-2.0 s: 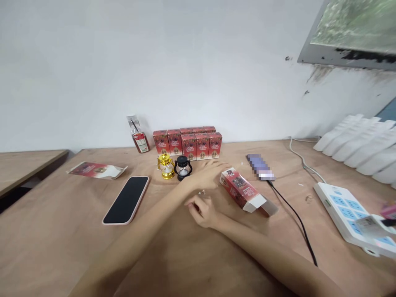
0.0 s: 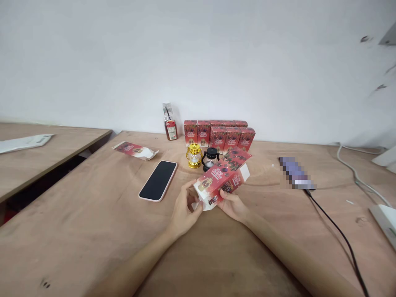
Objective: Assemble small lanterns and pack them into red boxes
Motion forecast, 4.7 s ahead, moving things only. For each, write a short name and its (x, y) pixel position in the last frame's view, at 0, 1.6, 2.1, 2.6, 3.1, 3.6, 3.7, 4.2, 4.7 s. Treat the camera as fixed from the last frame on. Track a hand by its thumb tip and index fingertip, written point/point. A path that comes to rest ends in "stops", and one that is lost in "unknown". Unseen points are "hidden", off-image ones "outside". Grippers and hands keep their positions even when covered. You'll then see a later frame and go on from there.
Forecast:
gold mini lantern: (194, 155) (194, 155) (194, 155) (194, 155) (194, 161) (206, 209) (216, 220) (217, 206) (207, 213)
red cardboard lantern box: (222, 179) (208, 191) (158, 173) (122, 159) (119, 162) stops
left hand: (200, 202)/(197, 182) (192, 211)/(207, 205) unknown
right hand: (219, 192)/(211, 185) (217, 201)/(208, 193) (214, 203)/(203, 195) (211, 205)/(202, 198) (208, 201)/(202, 198) (221, 193)/(208, 193) (216, 210)/(211, 200) (233, 179)/(233, 179) (221, 205)/(221, 211)

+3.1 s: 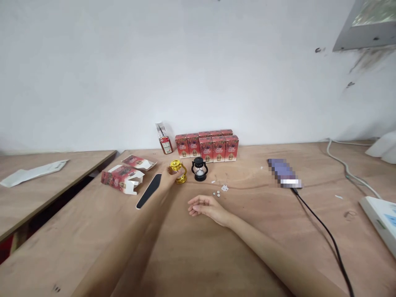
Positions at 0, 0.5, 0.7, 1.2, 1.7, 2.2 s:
gold mini lantern: (178, 172) (181, 212) (188, 220) (194, 209) (186, 216) (178, 210)
left hand: (184, 169)/(176, 164) (183, 215)/(189, 206) (183, 227)/(189, 217) (203, 217)/(195, 201) (198, 213)/(193, 200) (187, 200)/(181, 194)
right hand: (192, 207)/(189, 205) (201, 198)/(193, 199) (196, 213)/(195, 205) (216, 185)/(216, 184) (204, 209)/(206, 215) (237, 187)/(227, 190)

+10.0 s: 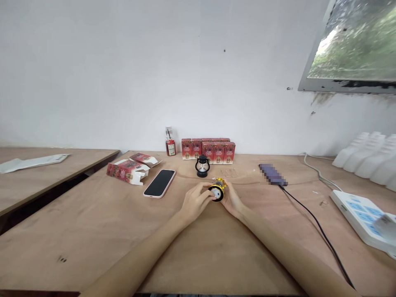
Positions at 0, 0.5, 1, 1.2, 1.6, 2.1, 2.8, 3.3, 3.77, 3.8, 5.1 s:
gold mini lantern: (218, 190) (241, 176) (241, 174) (240, 173) (241, 174) (236, 177) (238, 178) (239, 178) (240, 178) (240, 178) (239, 174)
left hand: (214, 196)/(213, 196) (215, 186)/(214, 188) (215, 174)/(215, 175) (216, 176)/(218, 174) (231, 184)/(231, 182) (231, 180)/(230, 176) (232, 180)/(230, 177) (232, 181)/(230, 178) (233, 182)/(231, 180) (233, 182)/(231, 180) (231, 179)/(228, 182)
right hand: (223, 180)/(218, 181) (250, 173)/(252, 176) (252, 170)/(253, 176) (252, 170)/(253, 175) (252, 171)/(252, 175) (245, 171)/(244, 173) (240, 171)/(244, 173) (240, 171)/(244, 174) unknown

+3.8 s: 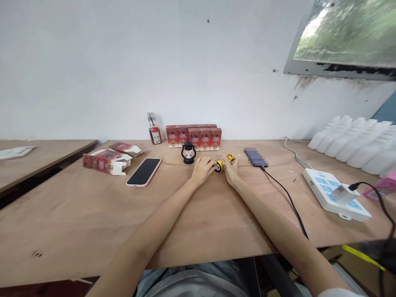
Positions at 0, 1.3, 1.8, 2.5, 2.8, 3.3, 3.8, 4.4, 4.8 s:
gold mini lantern: (225, 163) (223, 159) (223, 159) (224, 159) (226, 158) (231, 157) (229, 159) (226, 158) (219, 162)

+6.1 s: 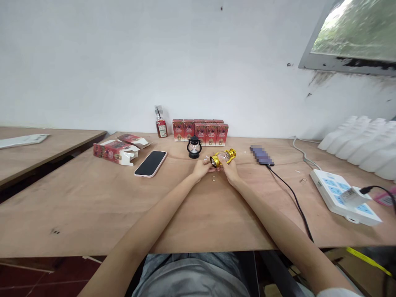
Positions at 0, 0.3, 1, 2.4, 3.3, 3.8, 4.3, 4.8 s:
gold mini lantern: (223, 158) (224, 158) (229, 156) (230, 155) (184, 150) (176, 143) stops
left hand: (216, 163)/(217, 164) (213, 165)/(215, 161) (205, 161)/(205, 156) (224, 174)/(224, 170) (190, 157)/(181, 149) (184, 149)/(173, 143) (197, 176)/(196, 166) (203, 163)/(197, 155)
right hand: (219, 156)/(218, 157) (220, 155)/(221, 156) (230, 151)/(228, 156) (230, 151)/(227, 153) (211, 164)/(213, 155) (204, 166)/(210, 157) (204, 161)/(204, 162) (204, 160)/(204, 159)

